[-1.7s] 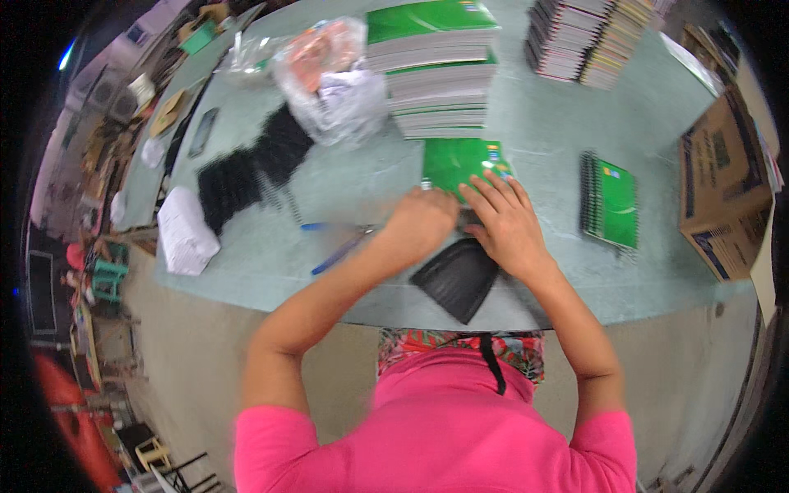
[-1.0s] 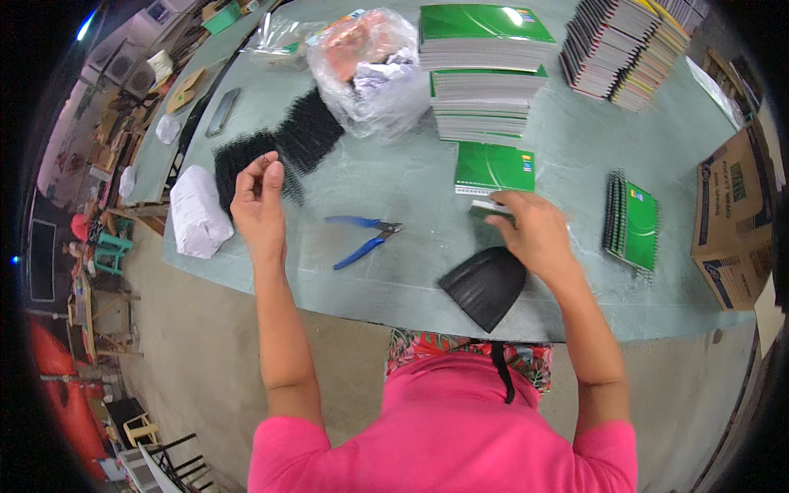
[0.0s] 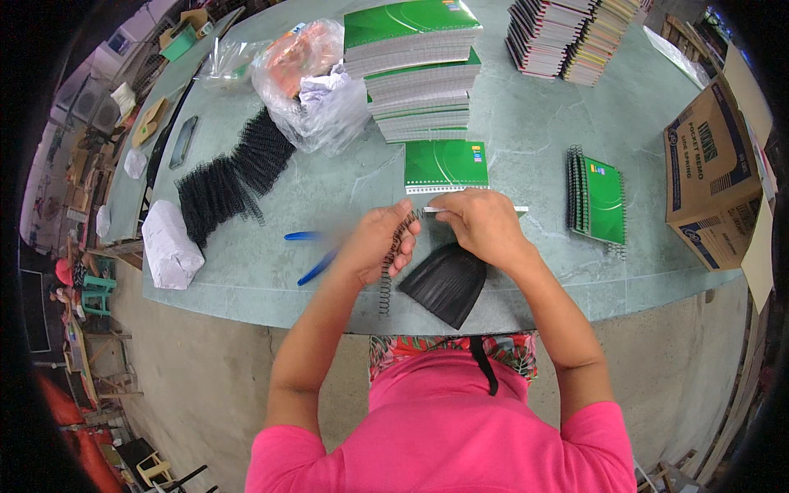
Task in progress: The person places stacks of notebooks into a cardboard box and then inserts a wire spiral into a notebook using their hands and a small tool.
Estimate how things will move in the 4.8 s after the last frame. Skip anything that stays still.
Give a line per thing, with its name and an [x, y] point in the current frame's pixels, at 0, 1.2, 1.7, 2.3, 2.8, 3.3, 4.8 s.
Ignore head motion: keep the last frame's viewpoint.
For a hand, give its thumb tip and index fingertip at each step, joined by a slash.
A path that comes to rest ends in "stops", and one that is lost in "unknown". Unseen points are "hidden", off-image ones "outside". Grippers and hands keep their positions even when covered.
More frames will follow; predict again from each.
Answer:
black rubber pad: [445, 283] [432, 227] [446, 210] [470, 263] [482, 278] [464, 293] [464, 293]
green notebook: [475, 212] [476, 209] [479, 207] [466, 215] [455, 222] [467, 208] [589, 166]
black wire spiral: [390, 256] [390, 188] [409, 186] [440, 205] [455, 230] [461, 208] [579, 168]
left hand: [404, 198]/[415, 232] [403, 217]/[410, 183] [426, 209]/[443, 179] [457, 237]/[470, 211] [471, 261]/[483, 235] [451, 220]/[459, 192] [472, 195]/[473, 168]
right hand: [444, 217]/[438, 206] [488, 212]/[487, 199] [485, 214]/[485, 194] [475, 224]/[468, 208] [469, 233]/[459, 216] [479, 219]/[468, 198] [590, 206]/[594, 176]

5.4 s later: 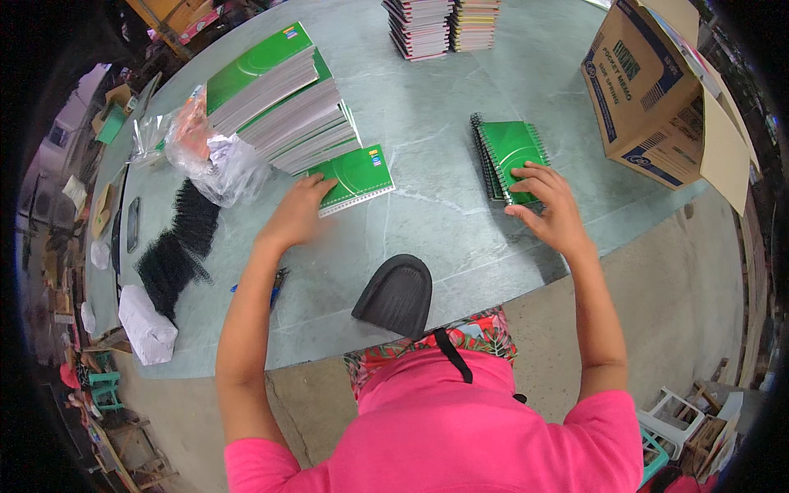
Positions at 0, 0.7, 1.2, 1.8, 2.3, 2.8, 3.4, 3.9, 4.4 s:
black rubber pad: [396, 296] [396, 296] [396, 296] [396, 296] [396, 296] [396, 296] [396, 296] [396, 296] [369, 259]
green notebook: [351, 179] [414, 218] [378, 212] [360, 225] [359, 223] [386, 218] [384, 220] [372, 229] [379, 205]
black wire spiral: hidden hidden hidden [183, 265] [212, 242] [320, 236] [323, 232] [311, 233] [294, 222]
left hand: [327, 213]/[331, 180] [397, 240]/[399, 217] [200, 261]/[198, 268] [182, 259]/[179, 261] [196, 241]/[186, 232] [321, 248]/[313, 228] [326, 243]/[316, 230] [320, 243]/[308, 227] [366, 261]/[348, 226]
right hand: [511, 212]/[518, 189] [426, 222]/[411, 202] [389, 207]/[392, 199] [359, 220]/[356, 212] [355, 224]/[354, 216] [344, 231]/[350, 222] [343, 235]/[341, 223] [335, 231]/[326, 214] [393, 200]/[389, 188]

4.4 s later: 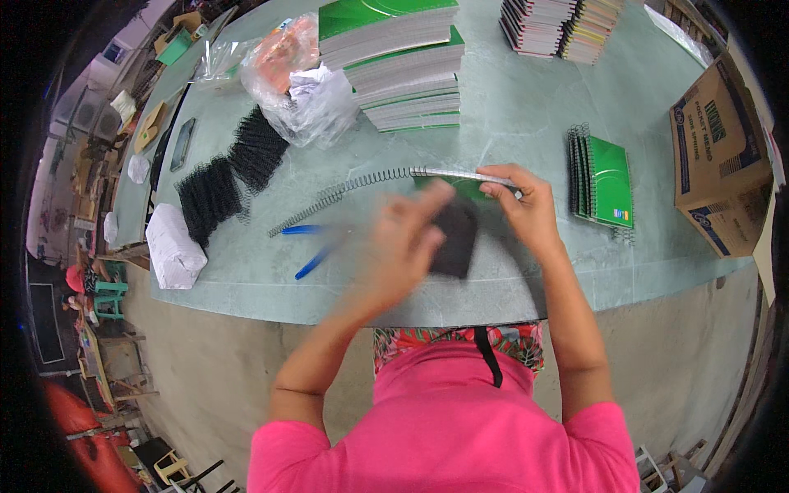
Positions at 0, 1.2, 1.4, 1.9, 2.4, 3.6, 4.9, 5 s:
black rubber pad: [451, 239] [454, 234] [462, 203] [445, 269] stops
green notebook: [465, 186] [464, 191] [478, 194] [468, 197] [431, 189] [531, 147] [608, 180] [608, 180]
green notebook: [385, 12] [385, 12] [385, 12] [385, 12] [385, 12] [385, 12] [385, 12] outside
black wire spiral: [374, 179] [424, 170] [434, 173] [465, 182] [428, 183] [576, 166] [631, 191] [631, 191]
left hand: [444, 240]/[436, 199] [444, 202]/[456, 181] [449, 182]/[458, 158] [460, 206]/[462, 186] [487, 205]/[500, 190] [532, 251]/[555, 222] [537, 115]/[526, 31] [409, 28]/outside
right hand: [483, 186]/[482, 172] [470, 202]/[463, 186] [469, 203]/[460, 187] [472, 198]/[464, 179] [471, 209]/[461, 201] [551, 163]/[562, 137] [640, 190]/[645, 172] [648, 184]/[651, 165]

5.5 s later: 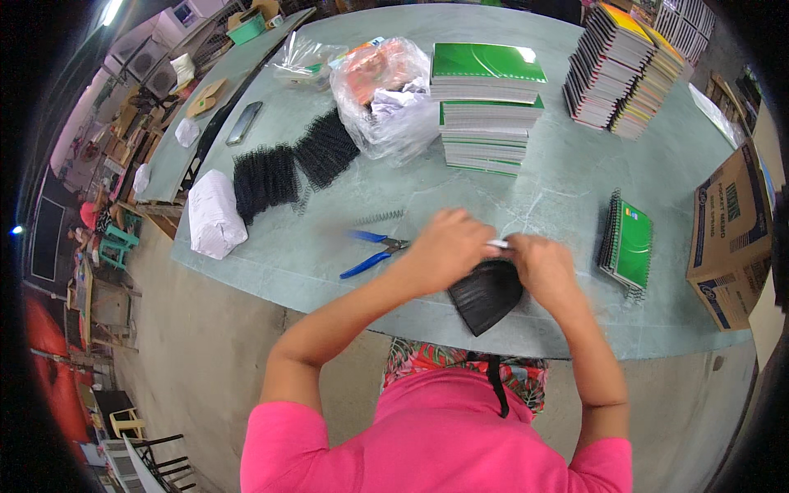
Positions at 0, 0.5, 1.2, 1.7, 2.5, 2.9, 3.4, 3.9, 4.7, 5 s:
black rubber pad: [487, 295] [487, 295] [487, 295] [487, 295] [488, 301] [473, 205] [488, 193] [509, 225] [532, 215] [510, 282]
green notebook: [497, 245] [504, 230] [518, 234] [521, 234] [502, 229] [511, 228] [510, 231] [514, 227] [526, 231] [505, 214]
black wire spiral: [376, 218] [363, 190] [467, 225] [470, 221] [437, 215] [471, 215] [525, 216] [534, 218] [513, 206] [506, 202]
left hand: [487, 255]/[487, 238] [335, 206]/[330, 201] [471, 230]/[468, 226] [478, 216]/[466, 214] [485, 286]/[496, 247] [466, 213]/[463, 188] [457, 183]/[462, 150] [476, 210]/[492, 183] [505, 189]/[510, 166] [505, 252]/[513, 234]
right hand: [511, 255]/[516, 245] [501, 227]/[502, 217] [485, 229]/[490, 222] [486, 233]/[489, 224] [518, 234]/[521, 223] [522, 233]/[519, 222] [518, 239]/[515, 227] [516, 234]/[515, 223] [515, 235]/[511, 219] [519, 228]/[514, 214]

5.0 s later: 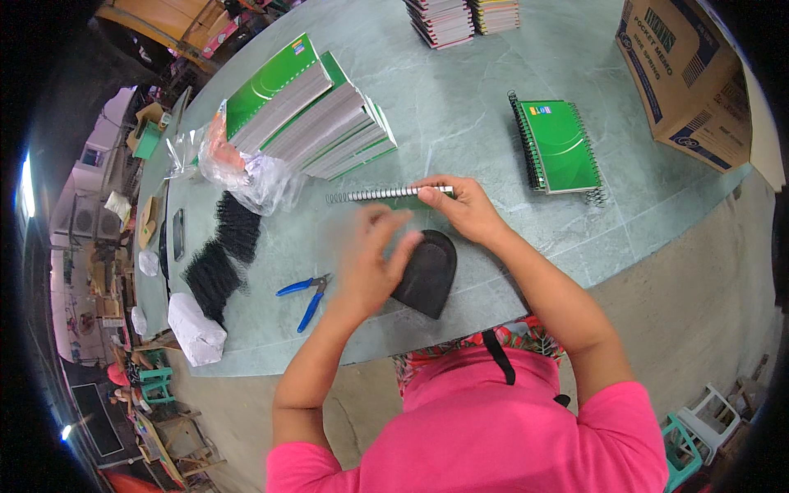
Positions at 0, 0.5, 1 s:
green notebook: [401, 197] [411, 198] [379, 209]
black wire spiral: [380, 194] [413, 193] [366, 204]
left hand: [411, 241]/[409, 218] [408, 213]/[396, 192] [441, 203]/[444, 188]
right hand: [421, 203]/[411, 190] [423, 197]/[417, 189] [432, 205]/[428, 201]

